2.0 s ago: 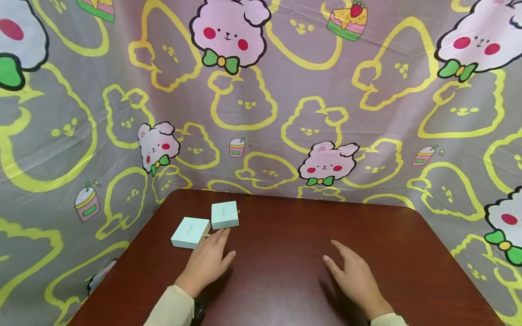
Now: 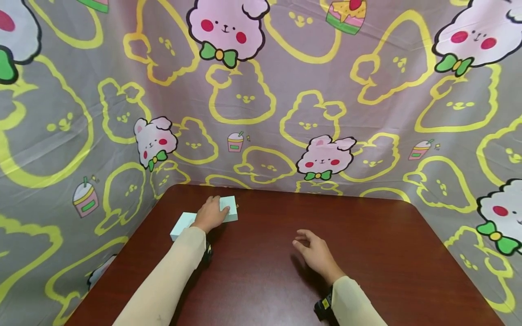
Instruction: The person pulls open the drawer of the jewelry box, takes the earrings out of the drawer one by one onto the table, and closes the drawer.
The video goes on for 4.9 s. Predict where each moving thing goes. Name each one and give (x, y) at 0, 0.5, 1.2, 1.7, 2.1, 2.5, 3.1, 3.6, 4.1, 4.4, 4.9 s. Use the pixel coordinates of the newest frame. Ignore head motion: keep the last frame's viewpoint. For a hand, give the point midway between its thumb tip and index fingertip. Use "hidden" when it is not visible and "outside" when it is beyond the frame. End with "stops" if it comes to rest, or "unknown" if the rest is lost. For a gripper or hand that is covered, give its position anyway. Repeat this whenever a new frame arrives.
mint green jewelry box with sliding drawer: (227, 208) (226, 209) (231, 214) (234, 218) (239, 223) (245, 228) (252, 234) (258, 238) (262, 242) (262, 242) (265, 244)
left hand: (223, 202) (220, 200) (225, 206) (229, 210) (234, 215) (240, 219) (247, 224) (253, 229) (256, 232) stops
right hand: (294, 237) (290, 236) (287, 237) (287, 239) (284, 239) (280, 238) (278, 239) (277, 241) (276, 243) stops

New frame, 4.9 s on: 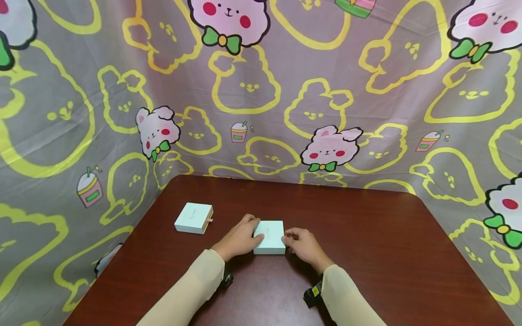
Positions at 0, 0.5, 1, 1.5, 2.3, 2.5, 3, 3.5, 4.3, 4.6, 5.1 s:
mint green jewelry box with sliding drawer: (269, 236) (272, 238) (278, 241) (287, 246) (296, 251) (297, 252) (302, 255) (305, 257) (312, 262) stops
left hand: (262, 227) (265, 229) (271, 232) (279, 237) (286, 244) (288, 246) (292, 248) (295, 251) (301, 256) stops
right hand: (282, 238) (285, 239) (291, 243) (300, 247) (309, 253) (311, 254) (315, 257) (318, 260) (325, 264) (327, 266) (329, 266)

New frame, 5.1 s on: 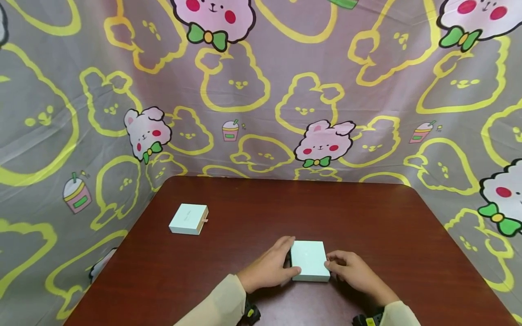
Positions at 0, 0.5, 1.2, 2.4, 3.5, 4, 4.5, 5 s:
right hand: (324, 263) (325, 259) (327, 261) (329, 262) (333, 262) (335, 263) (339, 262) (342, 263)

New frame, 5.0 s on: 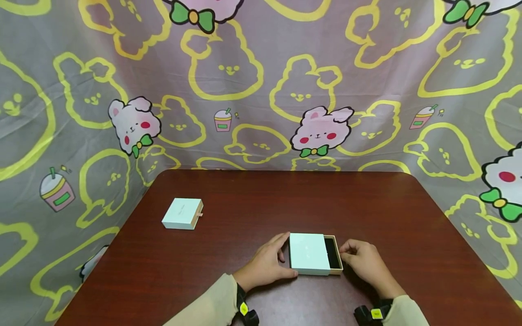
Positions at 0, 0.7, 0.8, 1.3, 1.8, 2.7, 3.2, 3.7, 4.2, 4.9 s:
right hand: (341, 255) (345, 255) (345, 256) (347, 255) (348, 255) (350, 256) (350, 256) (352, 256) (354, 256) (356, 256)

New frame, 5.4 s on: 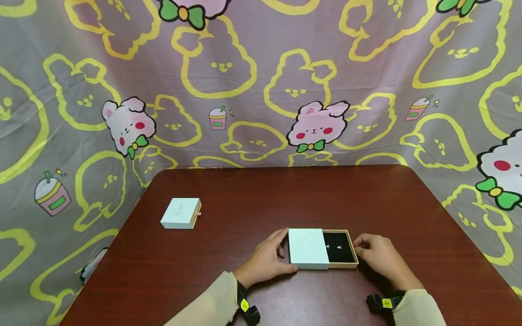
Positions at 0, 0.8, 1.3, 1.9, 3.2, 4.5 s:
right hand: (355, 250) (355, 236) (343, 246) (338, 250) stops

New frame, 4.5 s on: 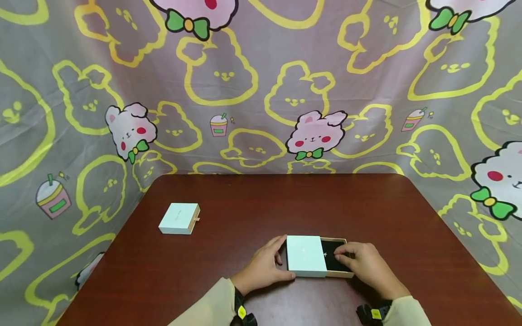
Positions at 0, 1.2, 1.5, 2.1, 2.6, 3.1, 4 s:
small silver star earring: (335, 255) (336, 254) (336, 254) (337, 253) (337, 251) (338, 250) (342, 244)
right hand: (335, 258) (335, 258) (336, 257) (337, 256) (338, 255) (339, 252) (344, 246)

